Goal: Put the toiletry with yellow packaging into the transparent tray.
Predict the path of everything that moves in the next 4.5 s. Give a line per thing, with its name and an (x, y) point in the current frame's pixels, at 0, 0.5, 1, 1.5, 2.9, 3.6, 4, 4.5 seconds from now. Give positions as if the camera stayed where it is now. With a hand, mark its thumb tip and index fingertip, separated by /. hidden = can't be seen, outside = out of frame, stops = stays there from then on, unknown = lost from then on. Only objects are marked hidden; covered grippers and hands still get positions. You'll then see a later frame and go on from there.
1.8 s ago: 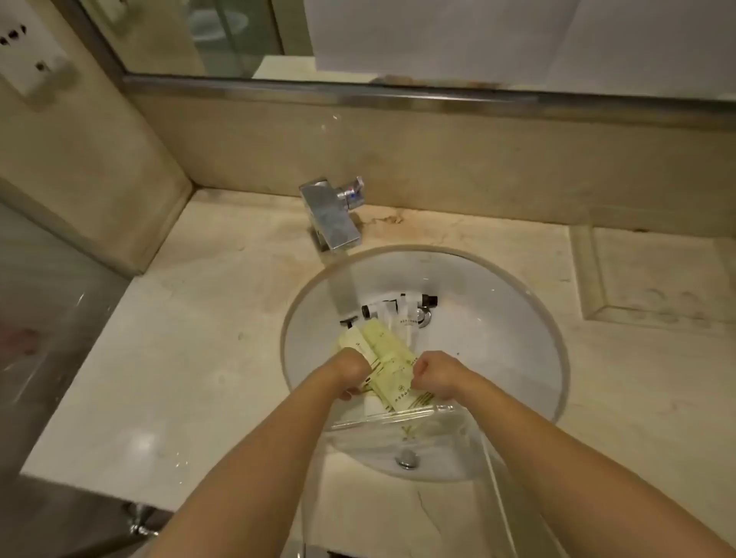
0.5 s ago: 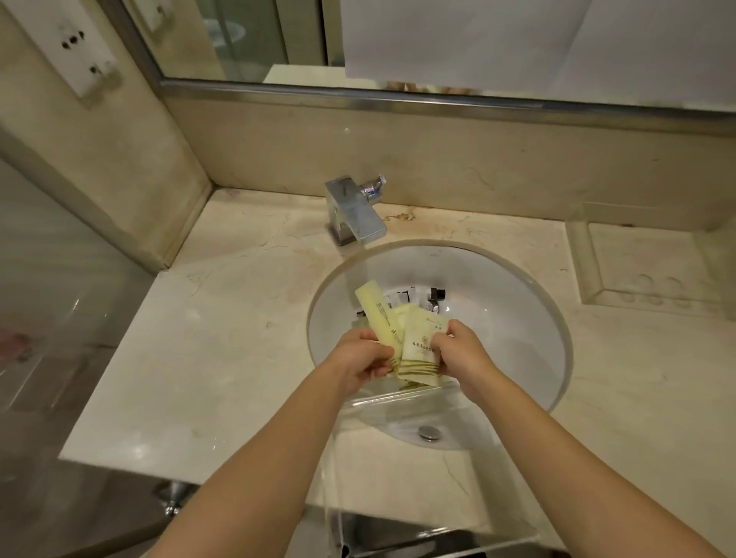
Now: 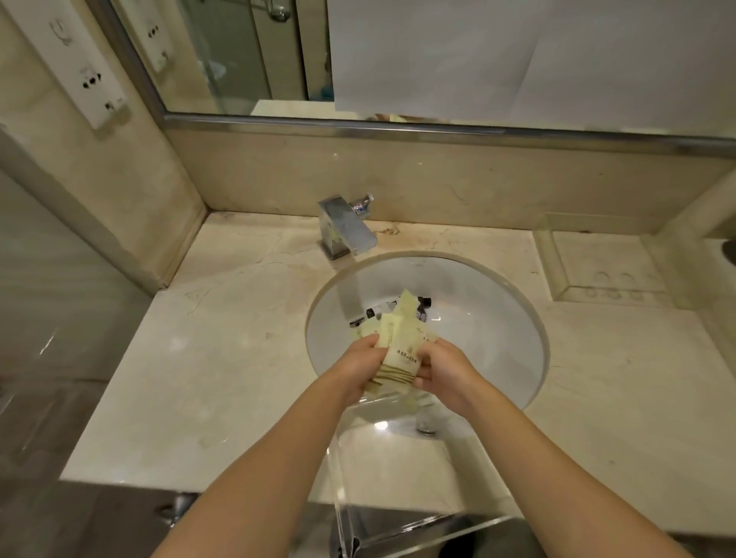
transparent acrylic tray: (416, 477) (416, 477) (416, 477) (416, 477) (416, 459) (411, 457) (406, 463) (408, 469)
square yellow sachet: (390, 351) (390, 362) (387, 375) (380, 399) (373, 494) (366, 488) (361, 493) (357, 495)
square yellow sachet: (405, 351) (423, 346) (424, 348) (436, 372) (443, 482) (441, 482) (435, 500) (433, 501)
left hand: (401, 355)/(404, 345) (384, 341)/(389, 342) (392, 345)/(399, 346) (388, 384)/(386, 373) (376, 483)/(383, 460) (366, 478)/(376, 458) (356, 482)/(379, 459) (357, 488)/(375, 459)
right hand: (419, 360)/(402, 343) (437, 358)/(430, 346) (429, 367)/(421, 352) (438, 389)/(428, 377) (440, 490)/(446, 468) (432, 482)/(433, 465) (431, 514)/(439, 494) (415, 510)/(432, 478)

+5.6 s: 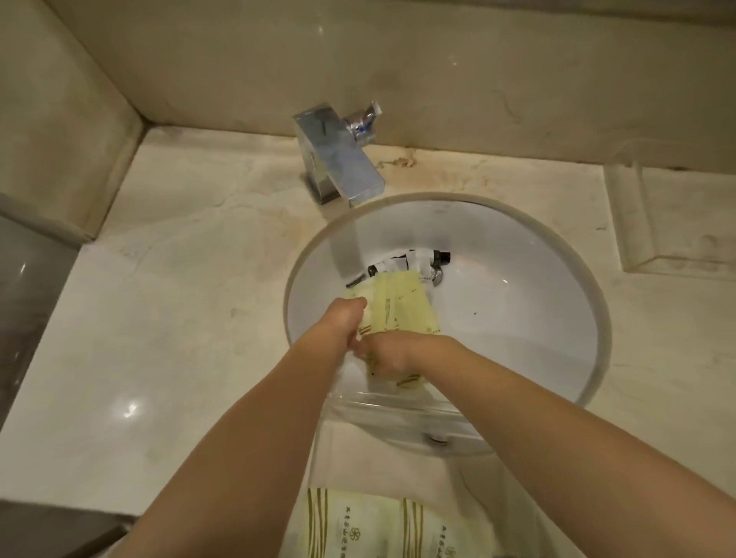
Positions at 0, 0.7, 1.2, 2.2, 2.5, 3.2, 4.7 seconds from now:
square yellow sachet: (363, 308) (381, 293) (364, 301) (368, 331) (375, 391) (345, 519) (345, 529)
square yellow sachet: hidden (390, 341) (401, 335) (429, 320) (460, 363) (443, 520) (447, 535)
left hand: (364, 303)/(363, 313) (379, 309)/(376, 300) (361, 313)/(369, 313) (346, 327)/(368, 321) (357, 374)/(370, 374) (333, 494)/(347, 481) (340, 532)/(354, 491)
right hand: (380, 368)/(359, 355) (388, 322)/(400, 307) (379, 338)/(375, 327) (435, 323)/(435, 313) (460, 367)/(470, 349) (447, 536)/(438, 494) (413, 546)/(423, 499)

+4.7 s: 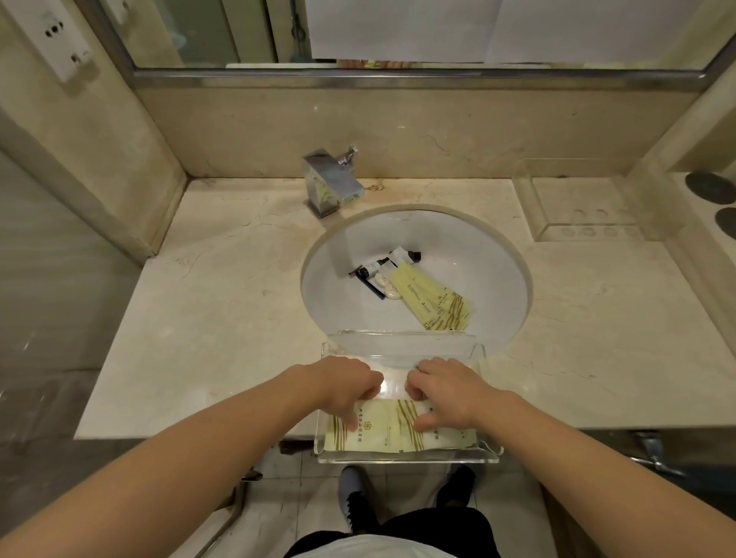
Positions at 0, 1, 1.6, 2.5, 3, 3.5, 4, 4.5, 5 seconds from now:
long yellow packet: hidden (431, 286) (429, 289) (435, 270) (432, 269) (405, 338) (392, 365) (387, 383) (391, 384)
long yellow packet: hidden (423, 291) (420, 291) (408, 281) (405, 275) (382, 327) (368, 323) (376, 349) (388, 359)
left hand: (358, 425)/(365, 396) (412, 302)/(409, 291) (436, 301)/(428, 292) (403, 283)/(397, 270) (406, 278)/(407, 269) (385, 326)/(388, 314) (361, 323)/(367, 315) (355, 342)/(380, 338) (374, 351)/(390, 342)
right hand: (411, 425)/(415, 397) (453, 304)/(452, 301) (445, 307)/(441, 304) (433, 293)/(426, 281) (419, 294)/(406, 270) (447, 307)/(447, 289) (431, 350)/(426, 348) (419, 374)/(423, 367) (437, 345)/(445, 364)

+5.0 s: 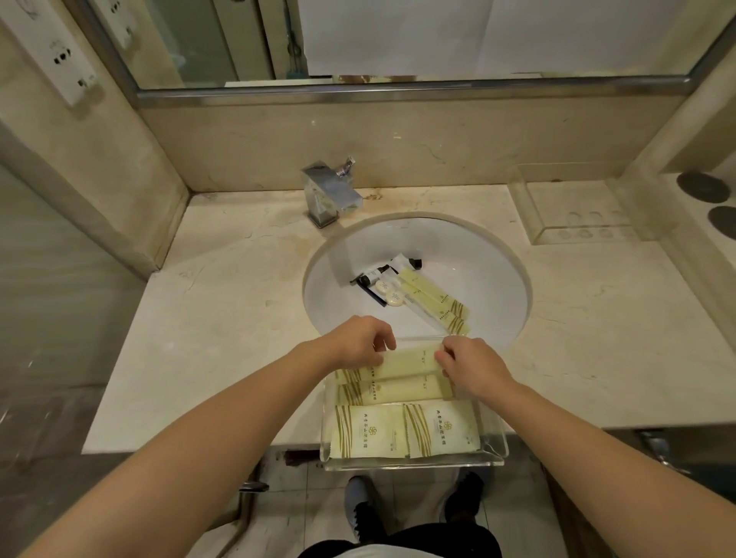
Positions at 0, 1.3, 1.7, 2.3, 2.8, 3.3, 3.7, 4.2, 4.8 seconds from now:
long yellow packet: (391, 365) (391, 367) (391, 362) (391, 363) (390, 367) (389, 371) (389, 371) (403, 375) (403, 375)
left hand: (377, 357)/(392, 348) (351, 391)/(341, 337) (357, 392)/(346, 312) (353, 401)/(342, 310) (358, 383)/(345, 307) (358, 362)/(336, 309) (359, 358)/(336, 303) (408, 302)/(392, 301) (440, 305)/(434, 302)
right hand: (438, 350)/(447, 368) (436, 358)/(442, 368) (441, 344)/(446, 354) (442, 342)/(446, 354) (436, 350)/(441, 360) (430, 351)/(445, 353) (433, 340)/(448, 344) (466, 305)/(466, 312) (451, 302)/(446, 298)

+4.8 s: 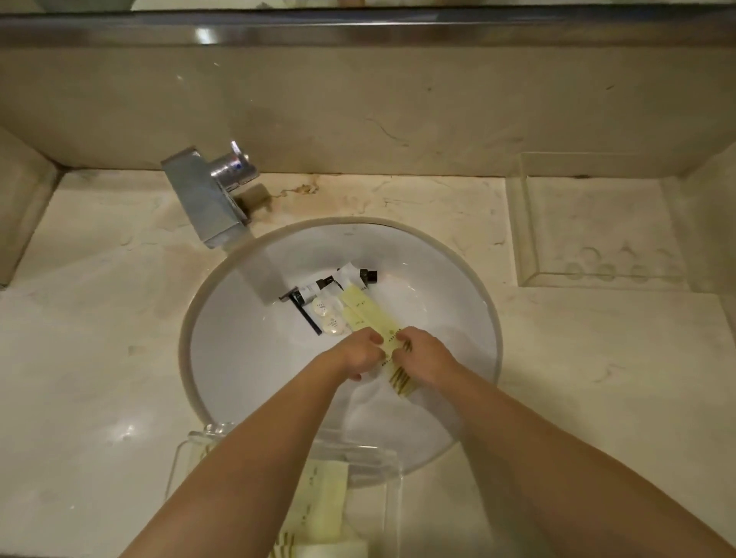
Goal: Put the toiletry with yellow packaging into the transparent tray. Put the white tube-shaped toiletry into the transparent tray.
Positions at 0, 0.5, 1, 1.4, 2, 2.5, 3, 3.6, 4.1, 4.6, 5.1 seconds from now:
long yellow packet: (379, 334) (382, 339) (379, 309) (359, 325) (288, 434) (301, 466) (298, 467) (286, 453) (290, 453) (291, 459) (291, 459)
long yellow packet: (373, 341) (374, 339) (359, 329) (308, 347) (249, 454) (269, 487) (276, 498) (270, 502) (272, 500) stops
left hand: (380, 353)/(380, 340) (374, 352)/(366, 333) (347, 338)/(365, 331) (291, 360)/(313, 358) (224, 482)/(252, 452) (213, 458)/(220, 448) (229, 451)/(228, 397) (215, 478)/(233, 400) (226, 447)/(213, 427) (253, 428)/(241, 393) (334, 356)/(329, 358)
right hand: (396, 349)/(398, 334) (393, 350)/(397, 334) (366, 344)/(369, 337) (325, 365)/(325, 346) (313, 415)/(331, 392) (337, 485)/(346, 466) (344, 494)/(352, 486) (326, 514)/(325, 517) (316, 505)/(343, 482) (339, 453)/(345, 472) (379, 388)/(380, 378)

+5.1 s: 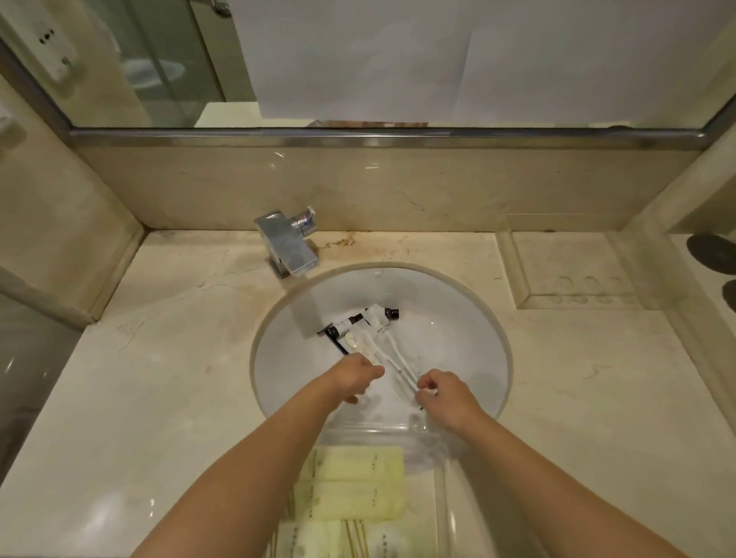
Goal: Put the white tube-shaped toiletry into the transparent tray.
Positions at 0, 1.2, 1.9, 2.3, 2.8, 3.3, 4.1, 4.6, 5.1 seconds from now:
toothbrush in white wrapper: (399, 357) (400, 349) (379, 392) (339, 451) (329, 489) (322, 501) outside stops
toothbrush in white wrapper: (384, 365) (389, 348) (329, 385) (277, 409) (291, 408) (287, 420) (335, 462) (350, 499) (354, 495)
left hand: (381, 366)/(374, 371) (405, 349)/(404, 345) (356, 409)/(359, 392) (292, 436)/(297, 416) (285, 454)/(283, 421) (293, 447)/(274, 415) (307, 470)/(307, 467) (291, 473)/(286, 471) (285, 476)/(281, 457)
right hand: (418, 392)/(417, 386) (388, 372)/(396, 364) (426, 337)/(429, 339) (417, 415)/(427, 416) (425, 446)/(429, 460) (421, 440)/(437, 438) (407, 427)/(409, 432) (426, 471)/(426, 481) (427, 477)/(428, 481)

